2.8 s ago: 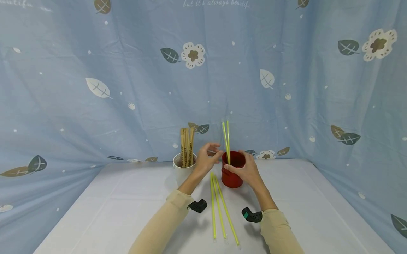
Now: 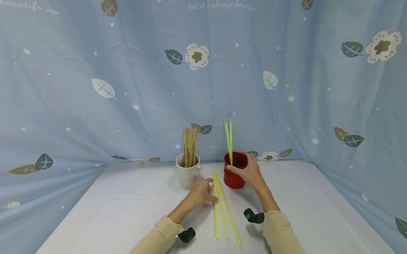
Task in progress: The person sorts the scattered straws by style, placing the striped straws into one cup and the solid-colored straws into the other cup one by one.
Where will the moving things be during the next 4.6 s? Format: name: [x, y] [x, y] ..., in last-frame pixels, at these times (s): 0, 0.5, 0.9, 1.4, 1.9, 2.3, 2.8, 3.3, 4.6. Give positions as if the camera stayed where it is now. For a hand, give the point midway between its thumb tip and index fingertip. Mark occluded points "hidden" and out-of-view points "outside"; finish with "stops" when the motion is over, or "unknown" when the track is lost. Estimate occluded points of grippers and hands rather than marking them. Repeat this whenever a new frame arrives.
yellow-green straw: [215, 206] [214, 206] [211, 206] [207, 206] [206, 206] [205, 206] [206, 204] [207, 202] [211, 191]
left hand: [214, 192] [213, 195] [210, 202] [207, 203] [206, 202] [205, 201] [205, 198] [208, 192] [212, 179]

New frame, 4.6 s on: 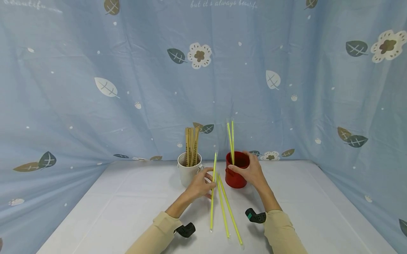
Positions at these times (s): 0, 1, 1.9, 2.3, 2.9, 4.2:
yellow-green straw: [213, 190] [215, 182] [218, 165] [213, 152] [212, 135] [228, 140]
left hand: [213, 178] [214, 171] [215, 156] [211, 144] [210, 132] [227, 138]

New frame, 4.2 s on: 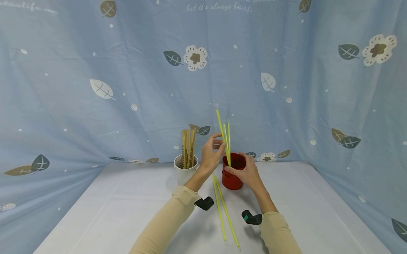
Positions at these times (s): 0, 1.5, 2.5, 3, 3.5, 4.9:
yellow-green straw: [224, 141] [225, 149] stops
left hand: [223, 139] [222, 141] [218, 144] [219, 153] [218, 162] [215, 186]

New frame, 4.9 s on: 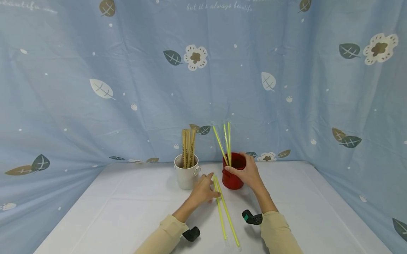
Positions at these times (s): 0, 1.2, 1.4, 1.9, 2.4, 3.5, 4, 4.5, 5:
yellow-green straw: [219, 209] [214, 210] [212, 210] [206, 210] stops
left hand: [216, 186] [214, 199] [212, 201] [207, 202] [204, 202] [206, 201] stops

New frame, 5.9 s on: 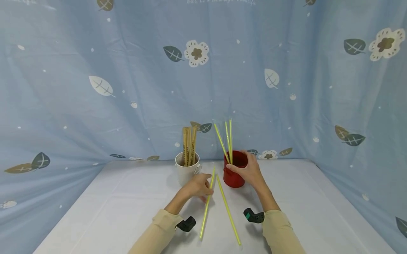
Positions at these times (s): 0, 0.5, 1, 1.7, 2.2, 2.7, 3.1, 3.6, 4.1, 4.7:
yellow-green straw: [207, 203] [210, 192] [213, 166] [219, 135] [224, 125] [229, 129] [234, 137] [235, 142] [236, 144] [239, 145]
left hand: [211, 186] [212, 174] [211, 152] [219, 130] [223, 122] [229, 126] [234, 136] [235, 142] stops

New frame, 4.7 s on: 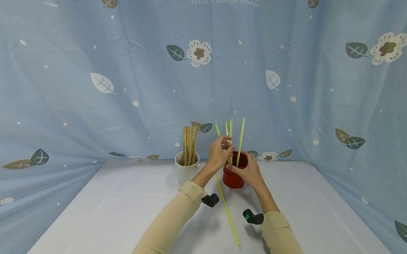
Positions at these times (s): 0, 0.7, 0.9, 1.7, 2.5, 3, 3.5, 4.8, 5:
yellow-green straw: [228, 211] [228, 211] [228, 211] [228, 211] [228, 211] [227, 211] [222, 213] [216, 213] [215, 213]
left hand: [233, 143] [223, 150] [222, 155] [219, 168] [220, 185] [223, 191] [220, 201] [217, 202] [217, 199]

